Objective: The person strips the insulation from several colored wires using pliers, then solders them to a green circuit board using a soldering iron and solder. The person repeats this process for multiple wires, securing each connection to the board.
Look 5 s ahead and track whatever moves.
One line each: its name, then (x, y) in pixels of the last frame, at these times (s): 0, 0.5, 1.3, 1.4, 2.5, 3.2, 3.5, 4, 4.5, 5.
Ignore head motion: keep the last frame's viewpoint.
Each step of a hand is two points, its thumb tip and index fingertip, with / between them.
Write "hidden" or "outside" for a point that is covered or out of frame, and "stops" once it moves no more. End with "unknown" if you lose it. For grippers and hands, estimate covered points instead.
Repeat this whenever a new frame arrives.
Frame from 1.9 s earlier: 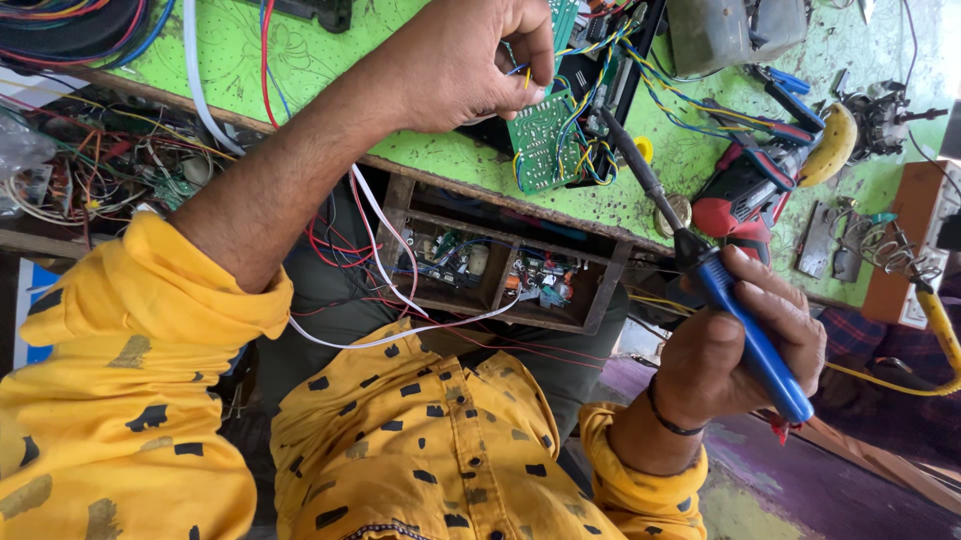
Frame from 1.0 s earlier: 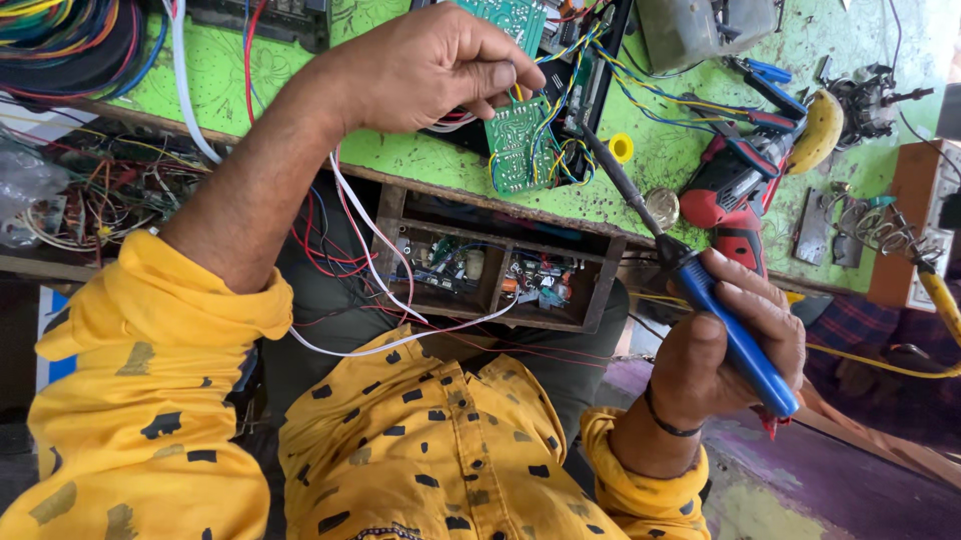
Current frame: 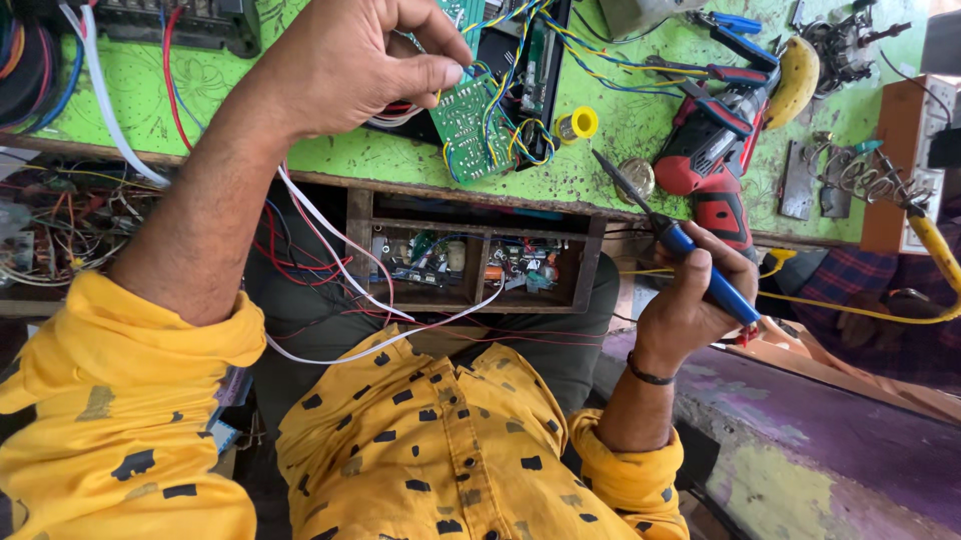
blue-handled soldering iron: (676, 240) (676, 238) (676, 234) (676, 233) (676, 230) (713, 242) (689, 266) (589, 211) (590, 207) (605, 215)
right hand: (708, 252)/(710, 240) (707, 251)/(711, 239) (707, 247)/(712, 236) (709, 247)/(712, 236) (709, 241)/(713, 231) (748, 258)/(754, 245) (729, 322)/(748, 281) (606, 241)/(626, 217) (604, 236)/(625, 211) (626, 254)/(647, 223)

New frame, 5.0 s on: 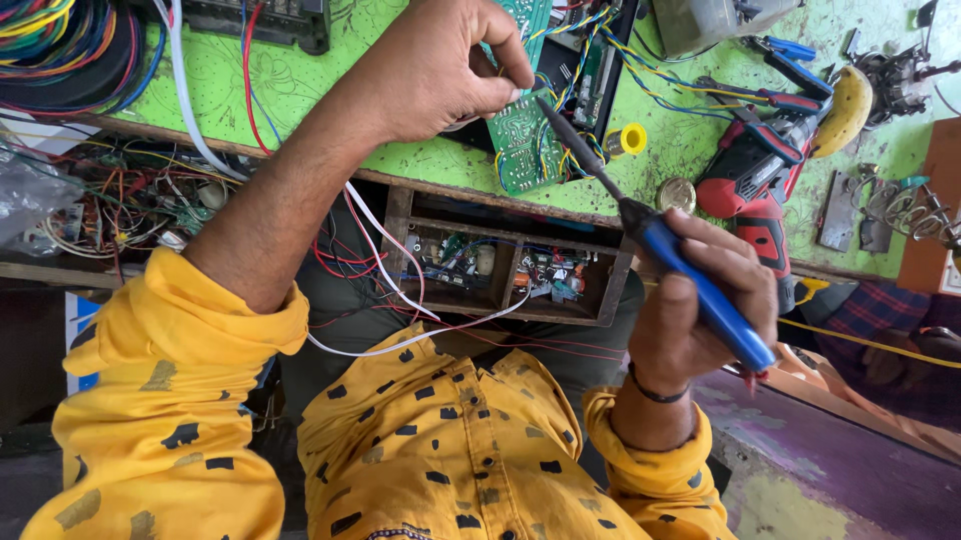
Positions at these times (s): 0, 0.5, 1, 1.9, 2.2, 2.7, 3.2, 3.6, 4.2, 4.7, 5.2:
blue-handled soldering iron: (653, 233) (674, 252) (675, 255) (677, 255) (666, 245) (637, 224) (625, 225) (681, 265) (719, 288) (700, 252) (702, 250)
twisted yellow and blue wires: (527, 64) (525, 65) (520, 63) (528, 59) (527, 58) (528, 61) (524, 65) (526, 63) (514, 73) (499, 78) (502, 83)
left hand: (514, 94)/(521, 80) (512, 95)/(517, 82) (507, 97)/(514, 78) (519, 95)/(522, 83) (516, 97)/(519, 85) (516, 98)/(520, 87) (517, 95)/(517, 86) (518, 93)/(513, 87) (499, 98)/(498, 91) (497, 99)/(508, 80) (501, 105)/(503, 93)
right hand: (673, 274)/(694, 244) (701, 301)/(731, 269) (703, 304)/(731, 271) (704, 301)/(728, 268) (686, 281)/(706, 253) (652, 252)/(669, 230) (639, 254)/(658, 227) (707, 310)/(731, 281) (750, 303)/(752, 291) (722, 269)/(730, 259) (725, 266)/(731, 256)

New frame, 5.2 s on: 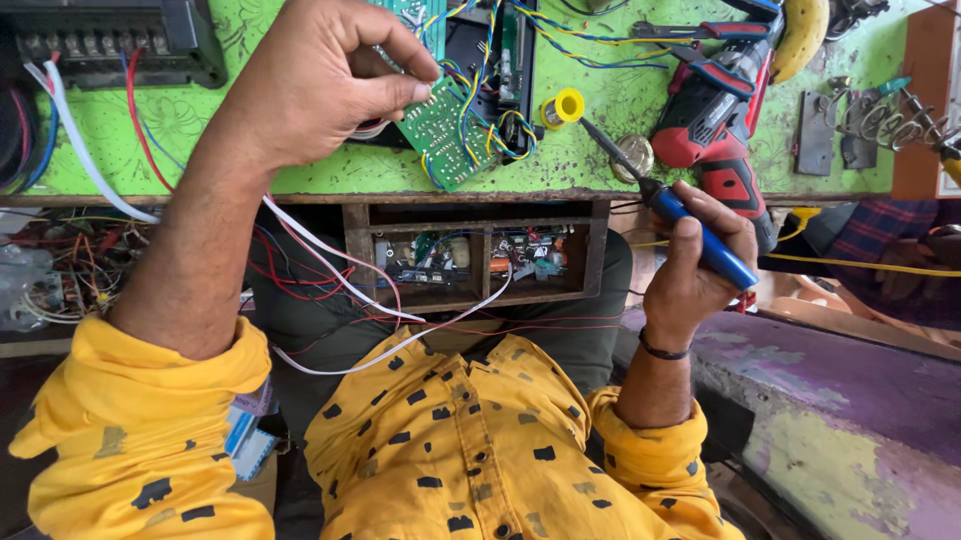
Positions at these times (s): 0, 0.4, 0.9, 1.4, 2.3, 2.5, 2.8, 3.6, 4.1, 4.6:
blue-handled soldering iron: (667, 204) (704, 224) (545, 227) (546, 220) (556, 240) (540, 238) (533, 231) (534, 230) (553, 265) (681, 255)
left hand: (424, 95)/(424, 82) (427, 94)/(434, 78) (429, 87)/(440, 71) (432, 86)/(441, 70) (434, 87)/(443, 69) (434, 84)/(445, 64) (436, 82)/(448, 62) (435, 84)/(447, 63) stops
right hand: (691, 217)/(698, 205) (725, 250)/(738, 229) (560, 262)/(581, 238) (557, 254)/(579, 230) (565, 275)/(589, 249) (548, 269)/(563, 249) (540, 260)/(558, 239) (542, 258)/(560, 240) (557, 303)/(586, 273) (694, 329)/(753, 286)

